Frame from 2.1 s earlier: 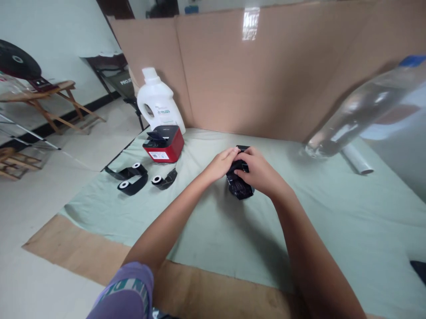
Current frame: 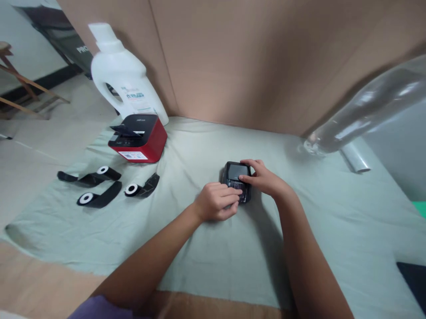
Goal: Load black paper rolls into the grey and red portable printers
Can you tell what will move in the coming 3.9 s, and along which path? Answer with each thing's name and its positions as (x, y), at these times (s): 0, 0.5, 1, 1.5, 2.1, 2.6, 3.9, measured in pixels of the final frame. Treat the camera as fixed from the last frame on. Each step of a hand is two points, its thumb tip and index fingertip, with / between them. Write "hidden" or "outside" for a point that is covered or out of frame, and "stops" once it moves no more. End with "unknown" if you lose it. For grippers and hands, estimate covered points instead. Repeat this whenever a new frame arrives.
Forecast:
grey portable printer: (237, 182) (237, 182) (236, 182) (236, 182) (234, 181) (322, 183) (344, 188)
left hand: (236, 202)/(239, 203) (228, 173)/(227, 167) (231, 174)/(229, 161) (231, 174)/(230, 161) (221, 183)/(226, 166) (222, 258)/(230, 231) (208, 268)/(225, 251)
right hand: (240, 175)/(240, 163) (241, 175)/(239, 161) (243, 178)/(241, 161) (241, 175)/(238, 163) (221, 183)/(237, 165) (310, 181)/(326, 164) (334, 191)/(372, 175)

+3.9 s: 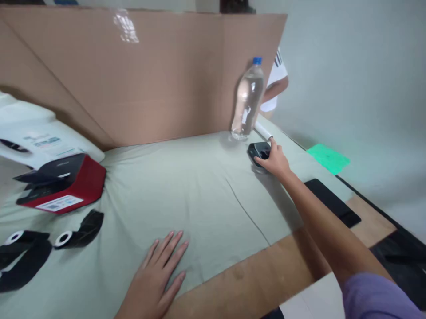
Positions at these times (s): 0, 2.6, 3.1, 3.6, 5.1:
red portable printer with black lid: (65, 183) (177, 181) (181, 182) stops
left hand: (182, 269)/(192, 241) (165, 196)/(154, 173) (170, 196)/(158, 175) (171, 196)/(158, 175) (162, 201)/(160, 194)
right hand: (258, 159)/(272, 140) (179, 204)/(198, 169) (184, 204)/(201, 170) stops

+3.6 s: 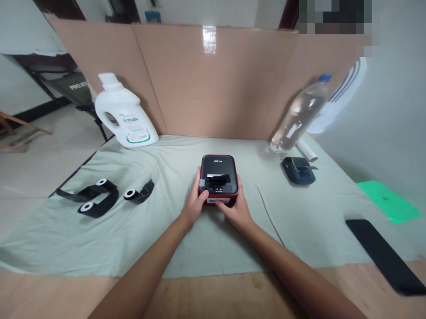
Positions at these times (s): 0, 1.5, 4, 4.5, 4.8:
red portable printer with black lid: (219, 179) (216, 179) (205, 183) (209, 181) (210, 182)
left hand: (207, 188)/(198, 167) (199, 190)/(198, 184) (201, 185)/(192, 187) stops

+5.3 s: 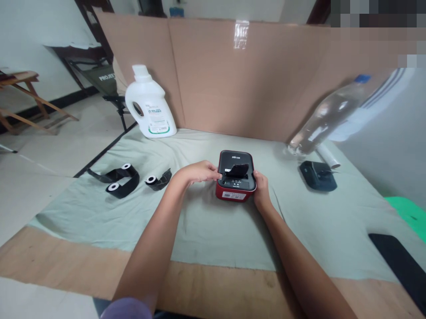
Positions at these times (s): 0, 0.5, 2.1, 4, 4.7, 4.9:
black paper roll: (128, 169) (128, 169) (128, 169) (128, 169) (129, 147) (211, 170)
black paper roll: hidden hidden hidden (142, 154) (155, 155) (159, 155)

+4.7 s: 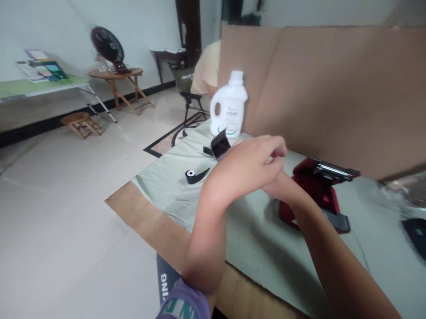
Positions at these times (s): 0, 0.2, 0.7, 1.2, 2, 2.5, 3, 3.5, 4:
red portable printer with black lid: (313, 204) (313, 204) (313, 204) (313, 204) (323, 207) stops
black paper roll: (222, 146) (323, 199) (331, 202) (316, 202) hidden hidden hidden hidden hidden
left hand: (276, 161)/(289, 166) (314, 201)/(316, 203) (345, 236)/(332, 245) (333, 221)/(329, 241) (340, 229)/(330, 250) (319, 225)/(309, 243) (309, 195)/(291, 199) (307, 194)/(292, 199) (305, 190)/(289, 194)
right hand: (246, 167)/(247, 162) (326, 208)/(326, 184) (327, 199)/(315, 191) (312, 194)/(300, 192) (356, 202)/(351, 198) (342, 211)/(346, 195) (335, 210)/(336, 190) (344, 209)/(337, 192) (342, 210)/(337, 194)

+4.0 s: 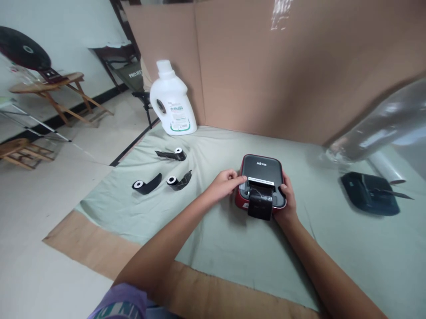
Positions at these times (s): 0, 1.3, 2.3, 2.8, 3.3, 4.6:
red portable printer with black lid: (261, 185) hidden (261, 185) (250, 179) (174, 137) (176, 145)
black paper roll: (180, 154) (156, 174) (162, 174) stops
left hand: (245, 174)/(233, 180) (154, 174)/(158, 164) (178, 162)/(179, 153) (230, 172)/(233, 160) (159, 131)/(165, 121) (176, 132)/(175, 126)

